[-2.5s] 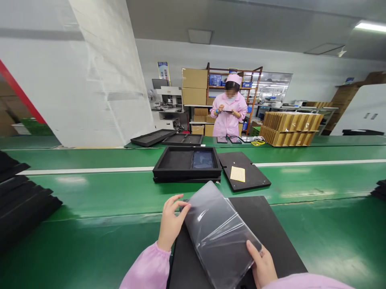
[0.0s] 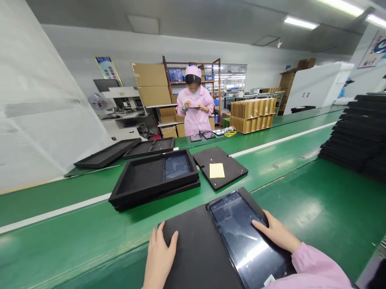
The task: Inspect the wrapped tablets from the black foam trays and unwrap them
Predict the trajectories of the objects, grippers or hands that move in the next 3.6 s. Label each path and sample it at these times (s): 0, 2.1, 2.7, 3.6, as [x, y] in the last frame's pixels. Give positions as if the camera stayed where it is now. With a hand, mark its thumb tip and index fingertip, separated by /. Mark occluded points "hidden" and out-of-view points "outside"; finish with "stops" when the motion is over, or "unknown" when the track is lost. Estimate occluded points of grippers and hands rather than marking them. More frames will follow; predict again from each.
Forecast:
grey tablet in clear sleeve: [246, 239] hidden [224, 165] [216, 164]
flat black foam tray: [217, 249] hidden [219, 161] [213, 160]
yellow sticker sheet: [217, 170] [171, 153] [173, 172] [173, 172]
black foam lid: [220, 167] [220, 167] [220, 167] [218, 175]
left hand: [173, 230]/[164, 222] [167, 163]/[171, 160] [202, 184]/[203, 182] [211, 186]/[208, 186]

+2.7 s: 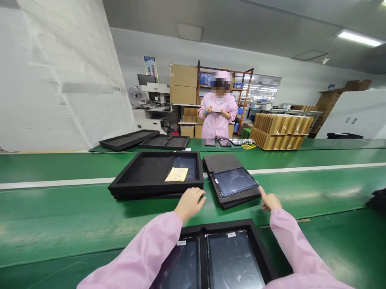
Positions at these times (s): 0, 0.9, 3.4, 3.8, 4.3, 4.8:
grey tablet in clear sleeve: [235, 181] [226, 178] [225, 175] stops
flat black foam tray: [230, 176] [224, 173] [223, 170] stops
deep black foam tray: [205, 258] [205, 258] outside outside outside outside
left hand: [205, 199]/[207, 196] [214, 203]/[211, 201] outside outside outside outside
right hand: [257, 186]/[257, 189] [242, 188]/[244, 187] [213, 226]/[212, 225] [203, 245]/[199, 240] [209, 243]/[201, 237] [207, 269]/[204, 265]

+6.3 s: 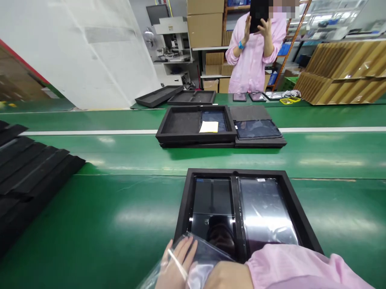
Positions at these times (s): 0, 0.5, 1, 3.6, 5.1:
plastic-wrapped dark tablet: [268, 217] [268, 217] [268, 217] [255, 208] [220, 218]

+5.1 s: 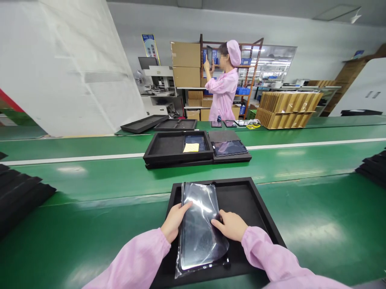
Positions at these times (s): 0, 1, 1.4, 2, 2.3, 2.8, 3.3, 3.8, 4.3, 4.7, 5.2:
plastic-wrapped dark tablet: [197, 226] [204, 200] [208, 200] [213, 200] [213, 201] [214, 200] [214, 199] [217, 199] [223, 198] [225, 198] [225, 203]
plastic-wrapped dark tablet: [202, 225] [209, 197] [213, 197] [217, 196] [217, 197] [218, 197] [218, 196] [221, 195] [228, 193] [229, 195] [231, 200]
left hand: [194, 201]/[193, 205] [185, 169]/[194, 175] [197, 167]/[204, 174] [200, 168]/[206, 177] [199, 169]/[206, 177] [199, 168]/[205, 176] [199, 168]/[205, 176] [202, 167]/[206, 175] [206, 167]/[211, 173] [207, 168]/[213, 174] [208, 170]/[214, 176]
right hand: [212, 219]/[218, 223] [203, 216]/[206, 194] [210, 234]/[207, 185] [221, 234]/[213, 187] [227, 222]/[215, 187] [228, 219]/[228, 222] [227, 216]/[233, 218] [231, 216]/[236, 218] [240, 214]/[247, 215] [240, 216]/[248, 218] [236, 220]/[244, 220]

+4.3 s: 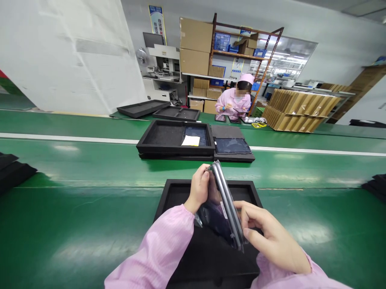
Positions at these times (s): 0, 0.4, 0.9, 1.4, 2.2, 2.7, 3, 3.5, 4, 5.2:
plastic-wrapped dark tablet: [223, 207] [225, 209] [224, 215] [224, 230] [220, 233] [223, 227] [213, 226] [207, 214] [206, 211] [209, 206]
plastic-wrapped dark tablet: [230, 205] [232, 207] [233, 214] [231, 228] [228, 232] [234, 226] [222, 223] [213, 213] [213, 209] [215, 204]
left hand: [208, 169]/[212, 175] [208, 171]/[214, 177] [209, 174]/[215, 179] [212, 183]/[219, 186] [210, 185]/[217, 189] [203, 188]/[211, 184] [197, 177]/[204, 189] [196, 157]/[202, 165] [199, 156]/[207, 160] [197, 155]/[205, 157]
right hand: [243, 234]/[252, 237] [243, 237]/[253, 241] [238, 242]/[248, 243] [231, 256]/[240, 251] [229, 253]/[234, 248] [218, 245]/[216, 211] [210, 263]/[210, 213] [216, 258]/[225, 251] [217, 239]/[229, 247] [218, 239]/[225, 239]

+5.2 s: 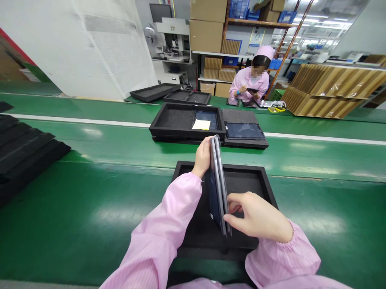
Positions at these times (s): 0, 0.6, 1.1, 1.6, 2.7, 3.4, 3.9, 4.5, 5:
plastic-wrapped dark tablet: [217, 187] [219, 196] [223, 205] [224, 212] [230, 216] [232, 221] [227, 218] stops
plastic-wrapped dark tablet: [224, 185] [225, 195] [230, 205] [230, 212] [238, 217] [238, 223] [233, 219] stops
left hand: [207, 137]/[215, 140] [214, 140]/[222, 144] [221, 148]/[232, 149] unknown
right hand: [226, 216]/[233, 217] [225, 211]/[225, 212] [233, 194]/[224, 170] [232, 185]/[227, 158] [240, 178]/[230, 162] [242, 179]/[233, 171] [237, 184]/[230, 166] [236, 190]/[229, 166] [239, 185]/[231, 168]

